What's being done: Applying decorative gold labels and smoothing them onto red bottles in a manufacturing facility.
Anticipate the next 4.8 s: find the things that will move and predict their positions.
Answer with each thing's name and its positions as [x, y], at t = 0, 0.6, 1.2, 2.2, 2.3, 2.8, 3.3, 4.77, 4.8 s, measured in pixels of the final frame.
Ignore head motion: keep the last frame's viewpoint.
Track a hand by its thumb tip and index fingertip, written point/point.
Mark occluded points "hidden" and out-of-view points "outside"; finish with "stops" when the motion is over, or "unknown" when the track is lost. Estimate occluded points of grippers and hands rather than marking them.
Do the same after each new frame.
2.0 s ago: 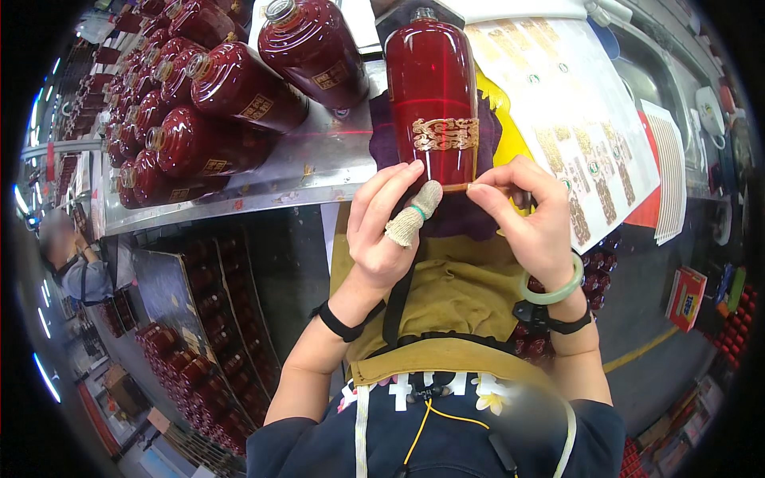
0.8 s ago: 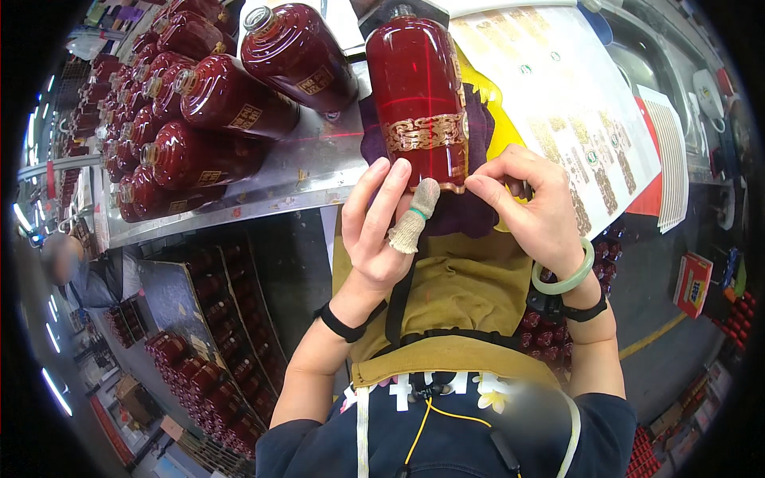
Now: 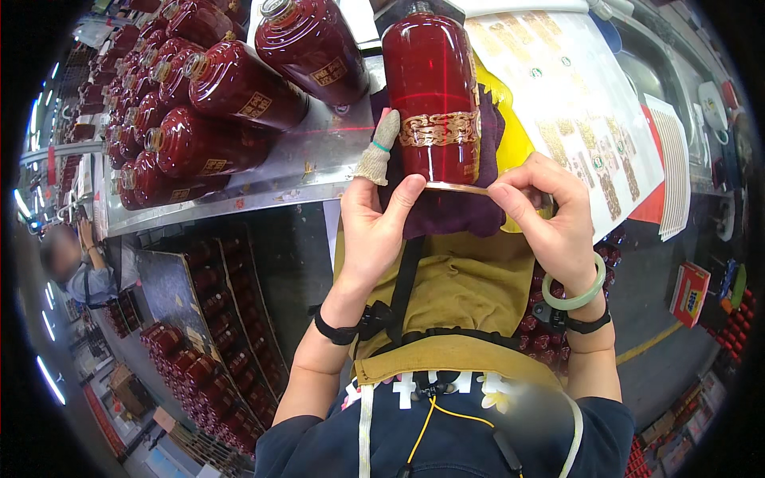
left hand: [422, 178]/[392, 119] [426, 176]/[386, 117] [429, 192]/[445, 179] [415, 189]/[415, 175] [415, 189]/[428, 176] [412, 184]/[409, 171] [413, 190]/[418, 176] [429, 185]/[434, 172] [426, 185]/[426, 170]
right hand: [494, 195]/[501, 192] [492, 184]/[500, 183] [489, 184]/[497, 183] [492, 180]/[502, 180] [490, 178]/[500, 179] [490, 181]/[499, 179] [494, 179]/[503, 180] [485, 184]/[493, 182] [485, 184]/[493, 183]

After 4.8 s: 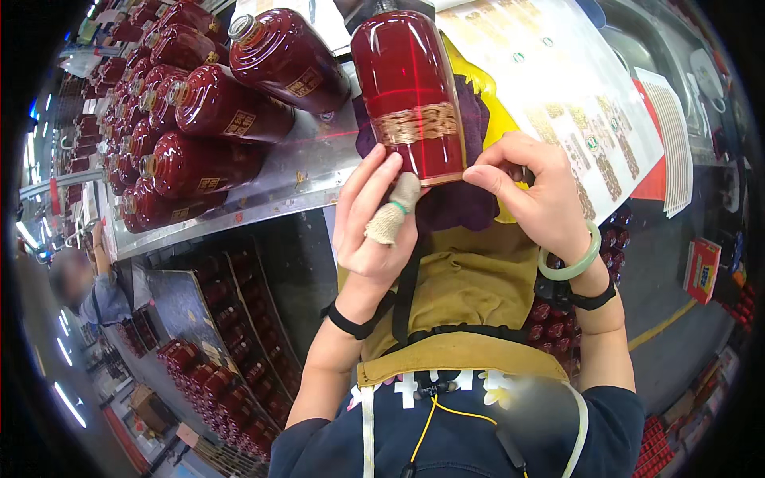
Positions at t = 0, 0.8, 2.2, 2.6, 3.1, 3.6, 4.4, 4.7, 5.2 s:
thin gold label strip: [442, 178] [444, 174] [432, 175] [438, 174] [438, 172] [432, 177] [435, 177] [435, 176] [425, 177]
left hand: [413, 178]/[410, 164] [405, 180]/[409, 169] [403, 175]/[398, 161] [410, 179]/[412, 167] [402, 176]/[401, 162] [403, 177]/[400, 158] [402, 178]/[392, 157] [401, 180]/[389, 158] [444, 182]/[432, 153]
right hand: [472, 172]/[481, 170] [475, 165]/[483, 166] [461, 170]/[471, 166] [461, 168]/[473, 162] [461, 152]/[474, 149] [445, 169]/[461, 159] [449, 162]/[460, 154] [448, 160]/[459, 157] [518, 148]/[500, 135]

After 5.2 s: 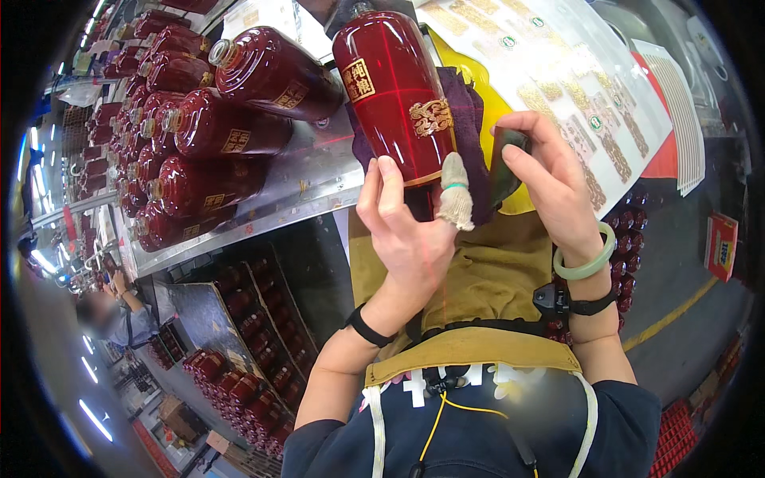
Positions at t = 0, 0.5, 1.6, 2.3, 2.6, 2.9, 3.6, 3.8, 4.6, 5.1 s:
red bottle with gold labels: [393, 96] [386, 90] [389, 93] [393, 100] [391, 93] [390, 94] [499, 186] [653, 272] hidden hidden
dark green scraper: [506, 165] [452, 200] [459, 198] [457, 212] [459, 206] [451, 213] [675, 243] [725, 254] hidden hidden
left hand: [443, 182]/[425, 155] [403, 172]/[400, 128] [414, 181]/[395, 137] [403, 177]/[357, 131] [408, 173]/[362, 126] [399, 181]/[361, 133] [488, 185]/[474, 110] [614, 307]/[612, 185] [492, 207]/[512, 186] [132, 289]/[121, 269]
right hand: [512, 140]/[494, 128] [450, 166]/[449, 157] [462, 161]/[462, 155] [463, 167]/[464, 162] [467, 162]/[470, 160] [461, 169]/[463, 168] [717, 200]/[685, 122] [725, 281]/[713, 242] [533, 294]/[531, 296] [591, 231]/[592, 228]

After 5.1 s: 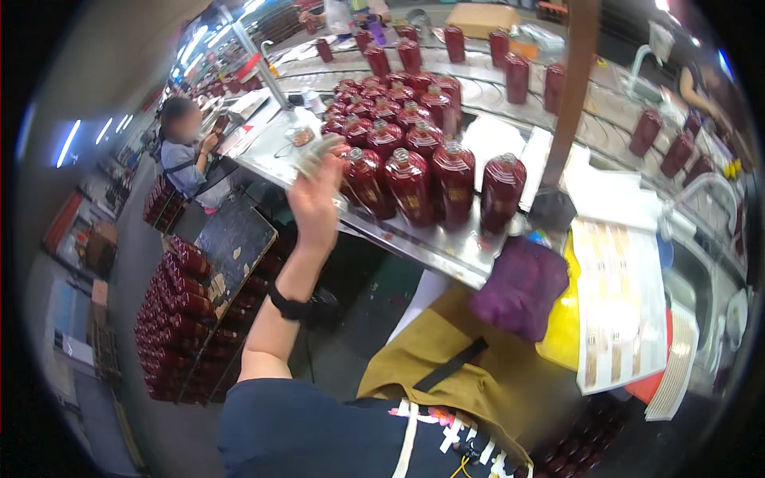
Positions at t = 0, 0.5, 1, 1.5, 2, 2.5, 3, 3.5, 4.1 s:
red bottle with gold labels: hidden [350, 87] [350, 91] [289, 126] [325, 177] [528, 261] [553, 254] [544, 248] [540, 247]
left hand: [335, 160]/[341, 144] [334, 93]/[325, 99] [358, 94]/[349, 90] [268, 122]/[266, 125] [278, 137]/[323, 139] [528, 206]/[547, 231] [551, 201]/[559, 225] [510, 292]/[506, 238] [509, 315]/[511, 240]
right hand: [552, 443]/[554, 443] [598, 459]/[599, 460] [585, 467]/[585, 470] [607, 408]/[611, 407] [527, 284]/[541, 250] [506, 314]/[558, 251] [527, 297]/[575, 246] [686, 328]/[687, 333] [695, 351]/[696, 360]

